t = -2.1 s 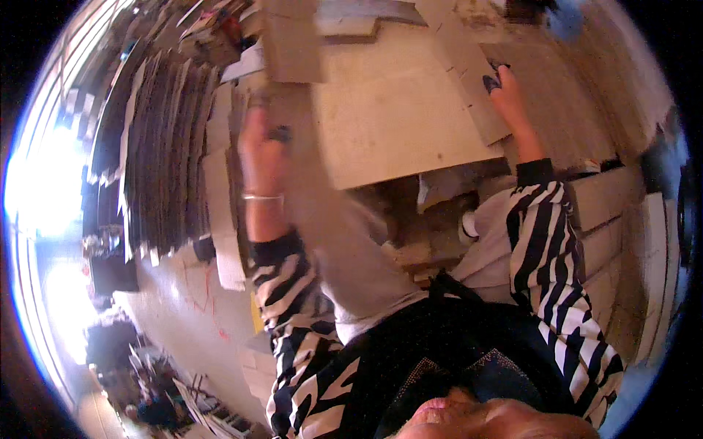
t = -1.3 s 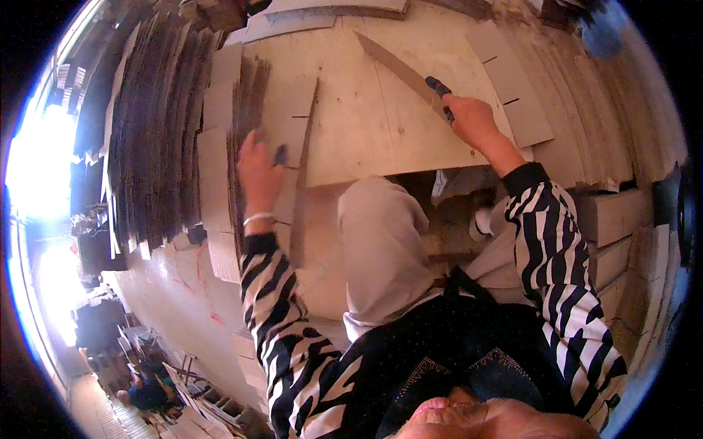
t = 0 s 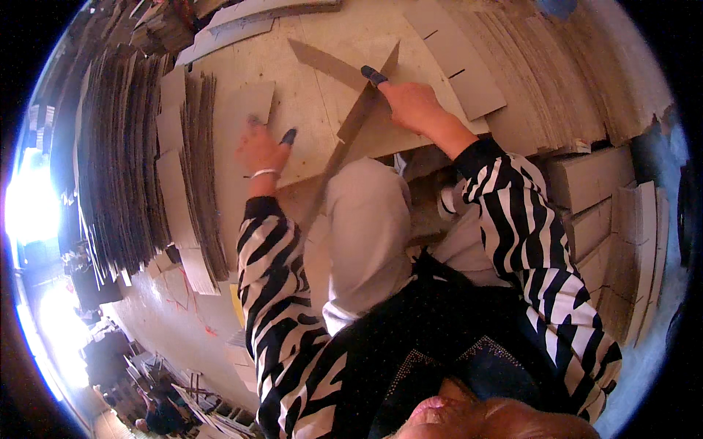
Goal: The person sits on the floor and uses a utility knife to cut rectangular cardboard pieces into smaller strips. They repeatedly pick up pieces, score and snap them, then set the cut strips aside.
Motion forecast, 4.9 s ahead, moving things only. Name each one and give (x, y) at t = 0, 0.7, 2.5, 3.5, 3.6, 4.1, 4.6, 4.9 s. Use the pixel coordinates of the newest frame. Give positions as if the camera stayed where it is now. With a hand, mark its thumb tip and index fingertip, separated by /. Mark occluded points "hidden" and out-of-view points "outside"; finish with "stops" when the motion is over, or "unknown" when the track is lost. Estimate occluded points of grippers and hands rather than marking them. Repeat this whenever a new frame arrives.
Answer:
short slotted cardboard strip: (349, 77) (319, 90) (399, 27) (413, 23) (393, 25) (382, 39) (390, 37) (395, 35)
long slotted cardboard strip: (343, 143) (343, 138) (369, 99) (383, 88) (369, 90) (361, 97) (373, 111) (363, 115)
long slotted cardboard strip: (239, 165) (295, 136) (318, 75) (332, 66) (318, 67) (318, 73) (326, 78) (317, 81)
short slotted cardboard strip: (453, 57) (453, 57) (325, 85) (351, 99) (342, 112) (327, 131) (340, 134) (332, 135)
short slotted cardboard strip: hidden hidden hidden hidden hidden (485, 72) (380, 50) (360, 59)
left hand: (296, 117)/(279, 109) (278, 124)/(278, 115) (288, 120)/(283, 112) (318, 115)/(315, 93) (288, 100)/(278, 81) (293, 96)/(288, 92) (306, 95)/(304, 89) (303, 97)/(300, 93)
right hand: (415, 99)/(403, 81) (383, 110)/(368, 102) (383, 95)/(378, 87) (415, 121)/(407, 107) (442, 98)/(442, 81) (510, 72)/(514, 56) (420, 66)/(418, 47) (410, 82)/(396, 67)

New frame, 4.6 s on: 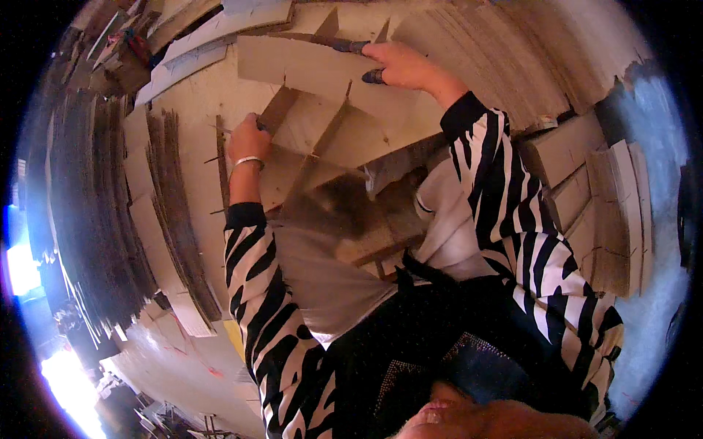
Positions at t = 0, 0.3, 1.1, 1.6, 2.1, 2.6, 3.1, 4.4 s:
long slotted cardboard strip: (275, 110) (267, 115) (329, 89) (94, 187) (146, 240) stops
short slotted cardboard strip: (324, 71) (306, 84) hidden hidden hidden hidden hidden hidden
short slotted cardboard strip: hidden hidden (438, 66) (438, 66) (433, 55) (385, 62) (251, 122) (275, 113)
long slotted cardboard strip: hidden hidden (211, 212) (211, 212) (211, 212) (220, 203) (297, 173) (313, 160)
long slotted cardboard strip: hidden hidden hidden hidden hidden hidden (223, 226) (258, 165)
left hand: (258, 131)/(255, 125) (255, 133)/(252, 129) (323, 131)/(313, 98) (130, 198)/(109, 167) (184, 231)/(170, 220) (228, 186)/(221, 182) (280, 159)/(278, 152) (260, 180)/(252, 171)
right hand: (366, 79)/(361, 61) (358, 98)/(342, 86) (353, 83)/(347, 84) (483, 98)/(490, 85) (481, 72)/(486, 68) (417, 74)/(405, 61) (322, 139)/(309, 134) (346, 130)/(329, 122)

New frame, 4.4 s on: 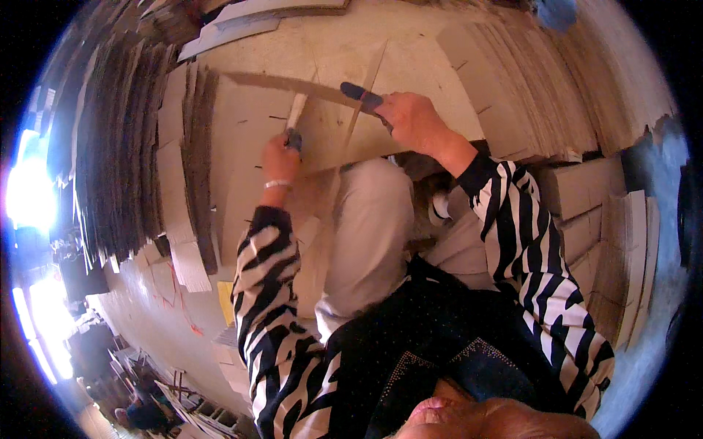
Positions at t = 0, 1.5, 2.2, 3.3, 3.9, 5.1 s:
short slotted cardboard strip: (319, 92) (381, 42) (402, 39) (402, 37) (404, 39) (405, 43)
long slotted cardboard strip: (346, 143) (357, 100) (379, 82) (376, 103) (383, 97) (382, 109)
long slotted cardboard strip: (292, 137) (334, 89) (325, 67) (318, 80) (340, 64) (334, 77)
short slotted cardboard strip: (478, 86) (424, 36) (326, 91) (329, 104) (361, 126) (336, 130)
short slotted cardboard strip: hidden hidden (484, 87) (484, 87) (484, 87) (368, 76)
left hand: (291, 152)/(285, 142) (301, 137)/(301, 131) (300, 112)/(292, 96) (336, 139)/(336, 131) (315, 107)/(315, 89) (310, 102)/(308, 96)
right hand: (384, 121)/(368, 110) (463, 78)/(469, 62) (384, 105)/(373, 85) (395, 143)/(386, 135) (416, 138)/(412, 123) (426, 105)/(415, 94)

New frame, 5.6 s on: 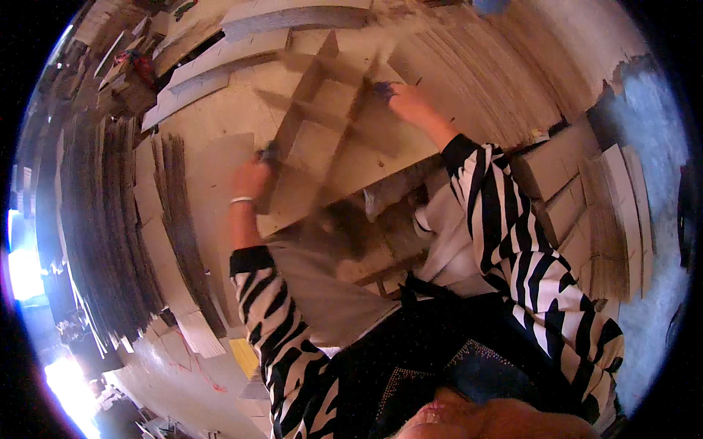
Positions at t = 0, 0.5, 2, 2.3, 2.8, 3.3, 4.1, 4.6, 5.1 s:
long slotted cardboard strip: (290, 126) (223, 159) (158, 260) stops
short slotted cardboard strip: hidden (415, 95) (269, 133) (258, 139) (299, 126) (310, 119) (259, 158) (280, 157) (329, 111)
long slotted cardboard strip: hidden (199, 239) (270, 216) (291, 196) (310, 186) (312, 190) (302, 195) (312, 196) (326, 171)
long slotted cardboard strip: hidden hidden (217, 243) (217, 243) (217, 243) (222, 224) (244, 208) (263, 197) (293, 166)
short slotted cardboard strip: hidden hidden (423, 107) (423, 107) (423, 107) (423, 107) (423, 107) (423, 107) (405, 101)
left hand: (275, 166)/(268, 151) (226, 155)/(211, 125) (275, 216)/(271, 204) (282, 184)/(283, 177) (280, 196)/(281, 187) (234, 217)/(229, 214) (232, 191)/(230, 192) (249, 185)/(248, 182) (241, 227)/(215, 219)
right hand: (395, 102)/(391, 98) (444, 119)/(453, 89) (347, 152)/(339, 146) (335, 156)/(327, 153) (355, 142)/(345, 135) (360, 139)/(349, 130) (334, 166)/(317, 161) (350, 160)/(338, 155) (395, 114)/(393, 96)

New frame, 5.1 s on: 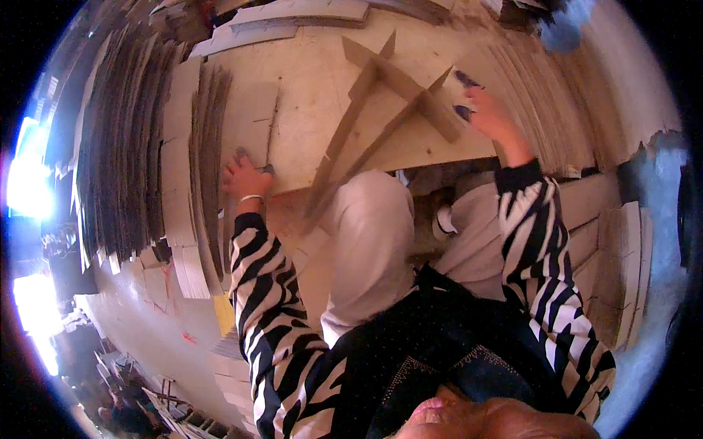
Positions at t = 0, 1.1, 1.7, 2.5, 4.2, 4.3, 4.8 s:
short slotted cardboard strip: (401, 83) (425, 54) (435, 51) (441, 52) (448, 59) stops
long slotted cardboard strip: (379, 140) (388, 118) (385, 124) (413, 109) (410, 123) stops
long slotted cardboard strip: (343, 126) (338, 103) (340, 84) (356, 84) (347, 91) (346, 92) (364, 85)
short slotted cardboard strip: (483, 99) (363, 96) (370, 91) (371, 117) (365, 141) stops
short slotted cardboard strip: hidden (506, 111) (506, 111) (506, 111) (389, 81) (387, 82) (401, 84)
left hand: (270, 171)/(245, 154) (312, 127)/(310, 121) (358, 146)/(359, 134) (355, 141)/(357, 132) (325, 115)/(320, 111) (324, 115)/(319, 110) (331, 104)/(325, 87)
right hand: (465, 109)/(467, 92) (412, 122)/(412, 102) (412, 99)/(395, 81) (425, 146)/(419, 130) (437, 121)/(427, 110) (438, 120)/(428, 108) (450, 119)/(440, 106)

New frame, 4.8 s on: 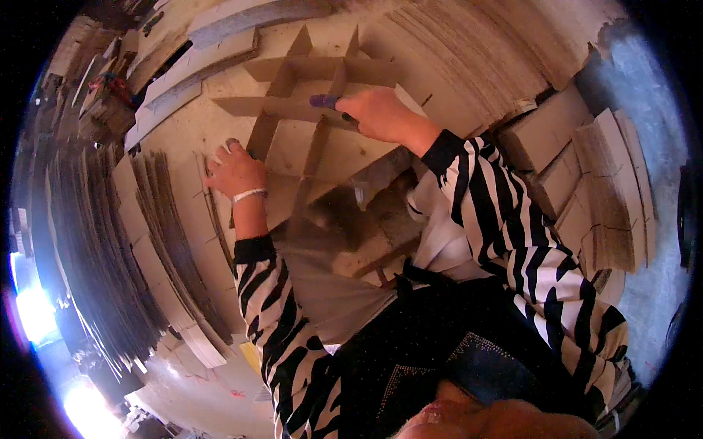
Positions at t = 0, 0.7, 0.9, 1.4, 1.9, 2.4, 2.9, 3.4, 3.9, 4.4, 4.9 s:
long slotted cardboard strip: (264, 130) (264, 130) (256, 130) (262, 146) (131, 273) (148, 282) stops
short slotted cardboard strip: hidden hidden hidden (399, 71) (400, 49) (312, 63) (267, 120) (241, 142) (264, 135) (240, 157) (235, 152)
long slotted cardboard strip: hidden hidden hidden (204, 256) (204, 256) (205, 245) (215, 234) (281, 189) (292, 192) (284, 194) (282, 188)
long slotted cardboard strip: hidden hidden hidden hidden hidden hidden hidden (211, 253) (204, 251) (202, 228) (245, 194)
left hand: (245, 158)/(232, 145) (258, 155)/(253, 145) (224, 185)/(219, 182) (254, 155)/(242, 125) (155, 297)/(142, 280) (207, 222)/(190, 215) (220, 219)/(216, 216) (267, 181)/(268, 175) (222, 228)/(210, 226) (204, 216)/(205, 211) (233, 191)/(229, 182)
right hand: (357, 118)/(341, 111) (354, 95)/(347, 86) (370, 87)/(368, 82) (435, 97)/(447, 62) (462, 84)/(461, 74) (381, 84)/(376, 71) (339, 133)/(330, 128) (310, 149)/(303, 145) (333, 142)/(316, 132) (313, 156)/(297, 156) (315, 158)/(292, 154)

